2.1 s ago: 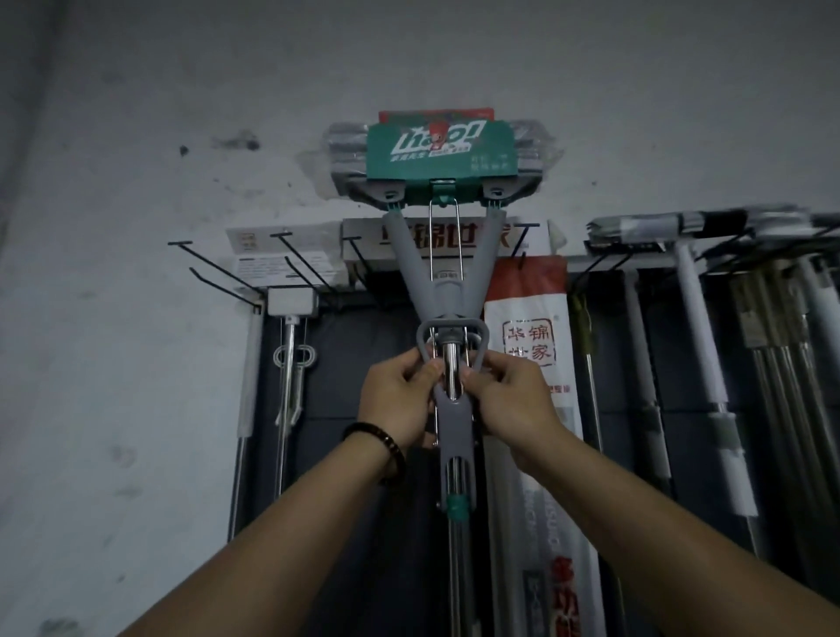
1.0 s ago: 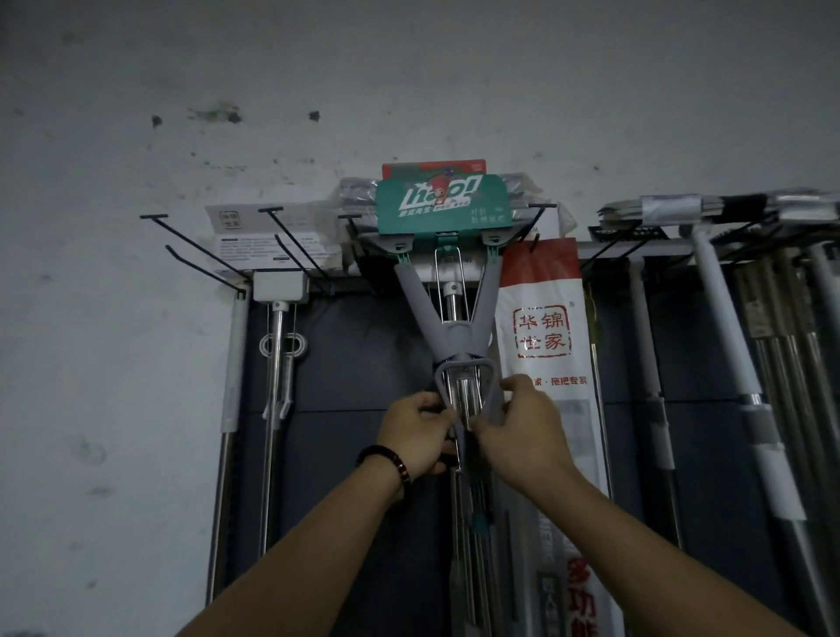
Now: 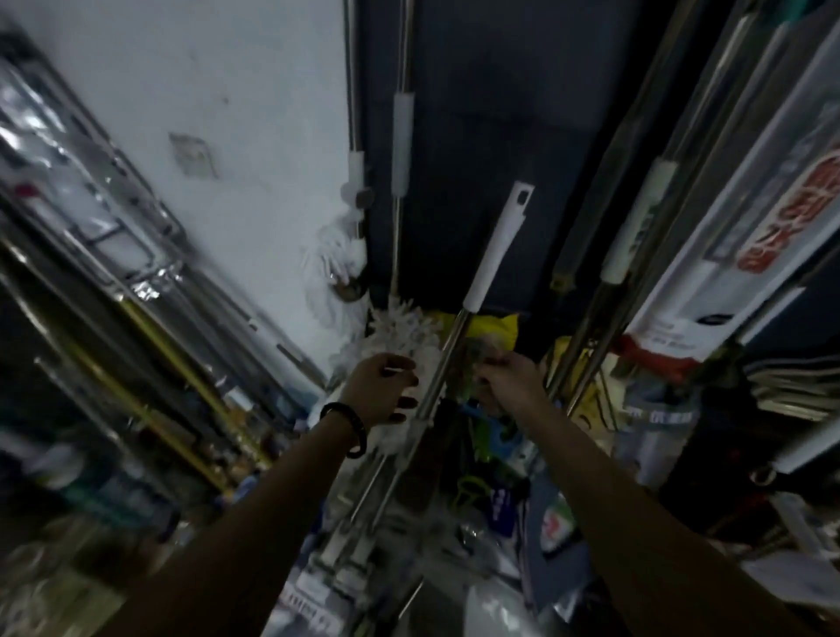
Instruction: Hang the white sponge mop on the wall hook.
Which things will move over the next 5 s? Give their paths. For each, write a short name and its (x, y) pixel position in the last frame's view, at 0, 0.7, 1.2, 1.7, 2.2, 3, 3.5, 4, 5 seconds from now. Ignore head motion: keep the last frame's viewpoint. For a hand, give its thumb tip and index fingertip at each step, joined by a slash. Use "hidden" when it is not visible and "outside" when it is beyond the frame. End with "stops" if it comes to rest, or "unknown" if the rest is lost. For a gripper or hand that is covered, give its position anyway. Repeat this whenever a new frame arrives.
white sponge mop with red lettering: (400, 440) (400, 440) (400, 440) (407, 395) (390, 416) (376, 444) (284, 562) (337, 540) (367, 564)
white sponge mop with red lettering: (430, 394) (429, 396) (441, 378) (447, 375) (443, 378) (261, 479) stops
left hand: (409, 374)/(412, 372) (389, 423)/(392, 424) (421, 370)/(426, 363) (429, 354)/(423, 337) (427, 361)/(419, 357) (376, 458)/(373, 445) outside outside/(278, 635) (232, 614)/(254, 616)
right hand: (478, 372)/(485, 383) (426, 336)/(443, 343) (448, 327)/(450, 323) (451, 322)/(456, 305) (442, 313)/(455, 336) (363, 435)/(369, 430) (233, 557)/(249, 576) (251, 520)/(264, 542) outside/(420, 609)

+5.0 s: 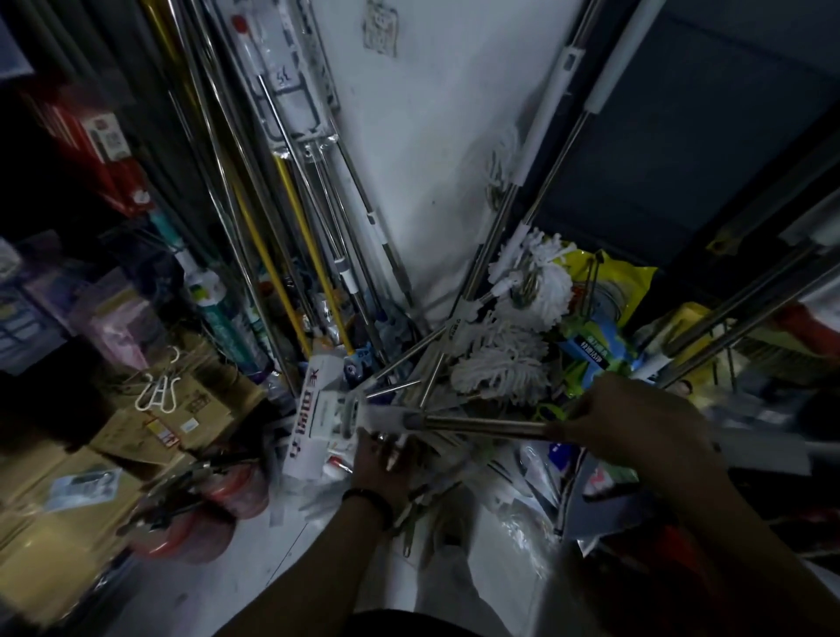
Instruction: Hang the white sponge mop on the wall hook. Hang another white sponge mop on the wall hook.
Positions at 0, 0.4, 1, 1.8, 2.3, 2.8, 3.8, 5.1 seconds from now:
white sponge mop with red lettering: (486, 427) (490, 417) (475, 351) outside outside outside outside (604, 122)
white sponge mop with red lettering: (466, 309) (466, 309) (466, 309) hidden hidden hidden hidden (490, 262)
left hand: (376, 425)/(393, 432) (378, 366)/(386, 373) (461, 324)/(463, 309) outside unknown
right hand: (530, 423)/(592, 446) (579, 457)/(594, 470) (480, 329)/(489, 311) outside unknown

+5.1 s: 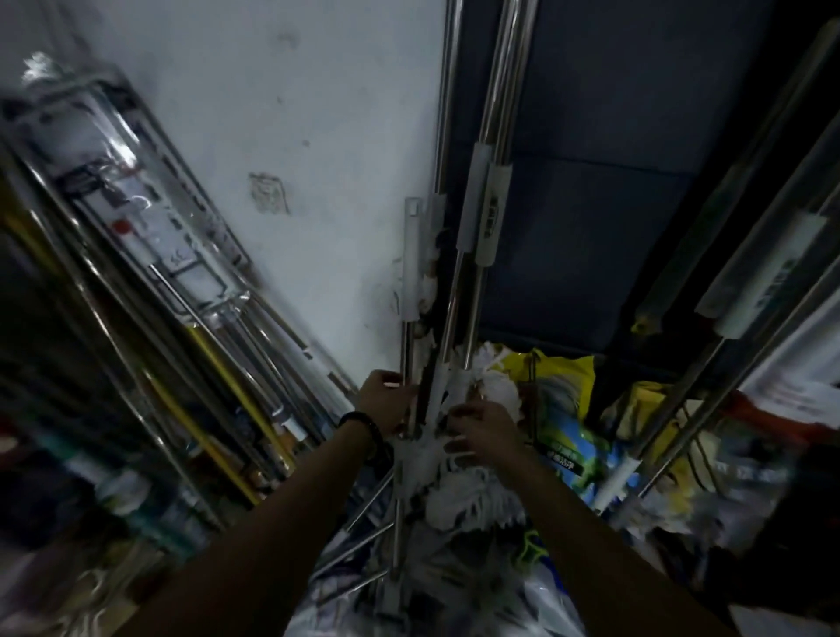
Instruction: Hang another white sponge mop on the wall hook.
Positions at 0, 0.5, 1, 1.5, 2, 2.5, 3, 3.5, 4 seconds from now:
white sponge mop with red lettering: (404, 427) (405, 443) (417, 473) (402, 517) (441, 568) (545, 536) outside outside (457, 619)
left hand: (419, 388)/(402, 385) (420, 373)/(409, 365) (421, 434)/(418, 413) (342, 506)/(348, 517) (367, 634)/outside (471, 619)/(484, 607) outside outside/(428, 635) (443, 635)/(429, 595)
right hand: (447, 421)/(448, 417) (440, 440)/(446, 437) (396, 509)/(403, 477) (371, 524)/(383, 521) (410, 570)/(418, 551) outside outside outside outside/(481, 597)

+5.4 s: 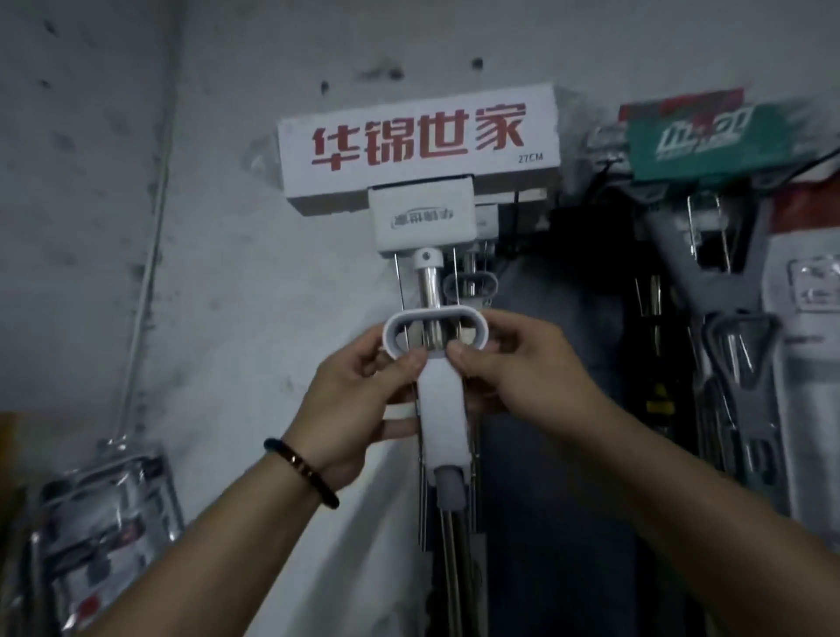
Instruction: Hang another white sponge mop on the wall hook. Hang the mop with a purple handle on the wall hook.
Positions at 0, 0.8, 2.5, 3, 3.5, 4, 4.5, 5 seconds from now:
white sponge mop with red lettering: (445, 433) (460, 323) outside stops
left hand: (426, 354)/(431, 330) (462, 250)/(462, 239) outside outside outside outside outside unknown
right hand: (450, 345)/(444, 330) (473, 250)/(474, 243) outside outside outside outside outside unknown

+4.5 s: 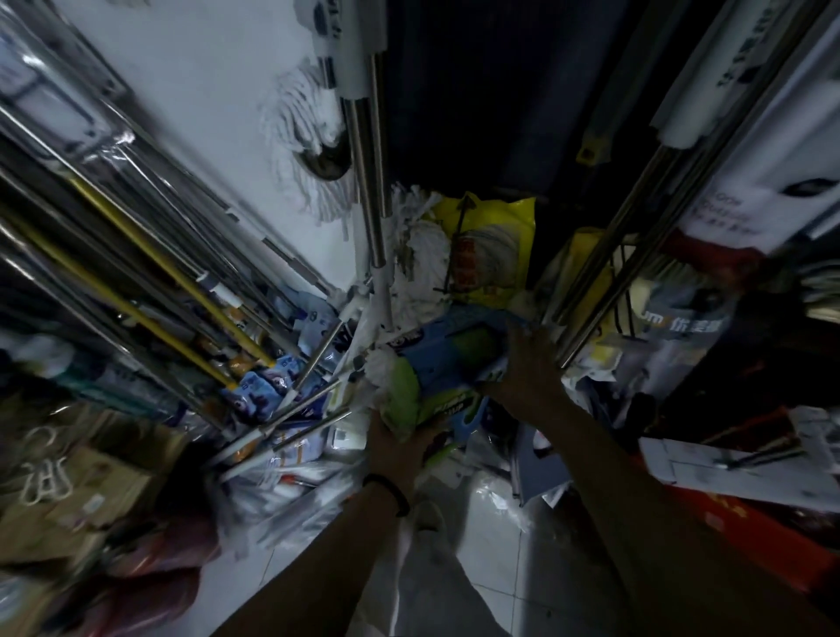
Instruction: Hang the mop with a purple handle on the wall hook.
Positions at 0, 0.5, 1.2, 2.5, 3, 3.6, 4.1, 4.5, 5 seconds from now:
purple-handled mop with green and blue head: (449, 401) (410, 516) (422, 589) (389, 532) (397, 457) (367, 359) (411, 258) outside hidden
left hand: (446, 425)/(413, 399) (381, 526)/(363, 476) (402, 588)/(406, 597) (383, 527)/(394, 511) (458, 534)/(425, 486) (216, 138)/(237, 143) outside unknown
right hand: (464, 383)/(505, 316) (415, 540)/(410, 448) (511, 552)/(529, 488) (476, 586)/(480, 517) (366, 495)/(379, 419) (383, 381)/(390, 445) (433, 331)/(421, 315) unknown

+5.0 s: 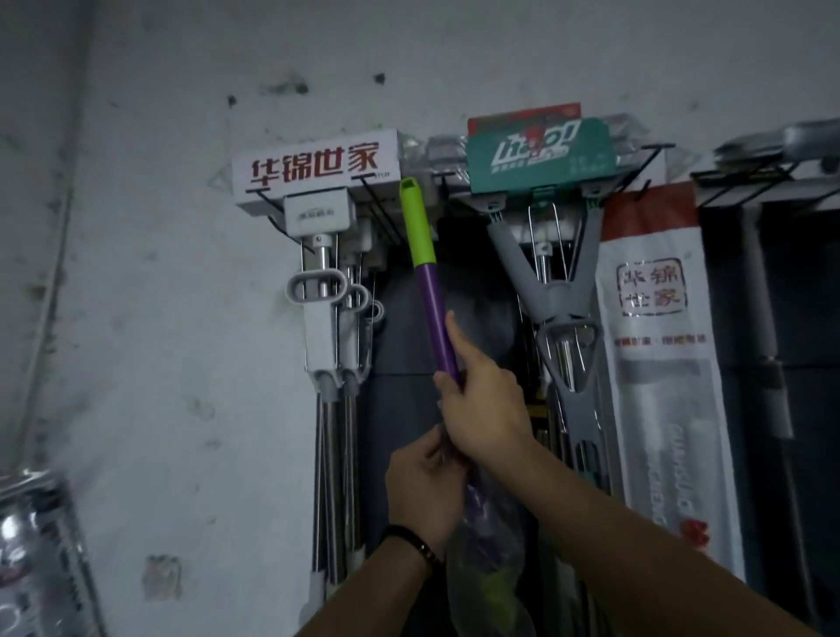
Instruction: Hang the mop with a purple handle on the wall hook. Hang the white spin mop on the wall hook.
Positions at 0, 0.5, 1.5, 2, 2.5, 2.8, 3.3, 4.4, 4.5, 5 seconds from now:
purple-handled mop with green and blue head: (479, 506) (480, 473) (491, 476) (476, 540) (453, 610) (453, 610) hidden hidden hidden hidden
left hand: (463, 448)/(478, 437) (479, 451)/(484, 435) (475, 442)/(492, 444) (440, 563)/(446, 553) outside outside outside outside outside outside
right hand: (436, 371)/(457, 302) (456, 373)/(477, 312) (471, 379)/(487, 332) (436, 506)/(450, 468) outside outside outside outside outside outside

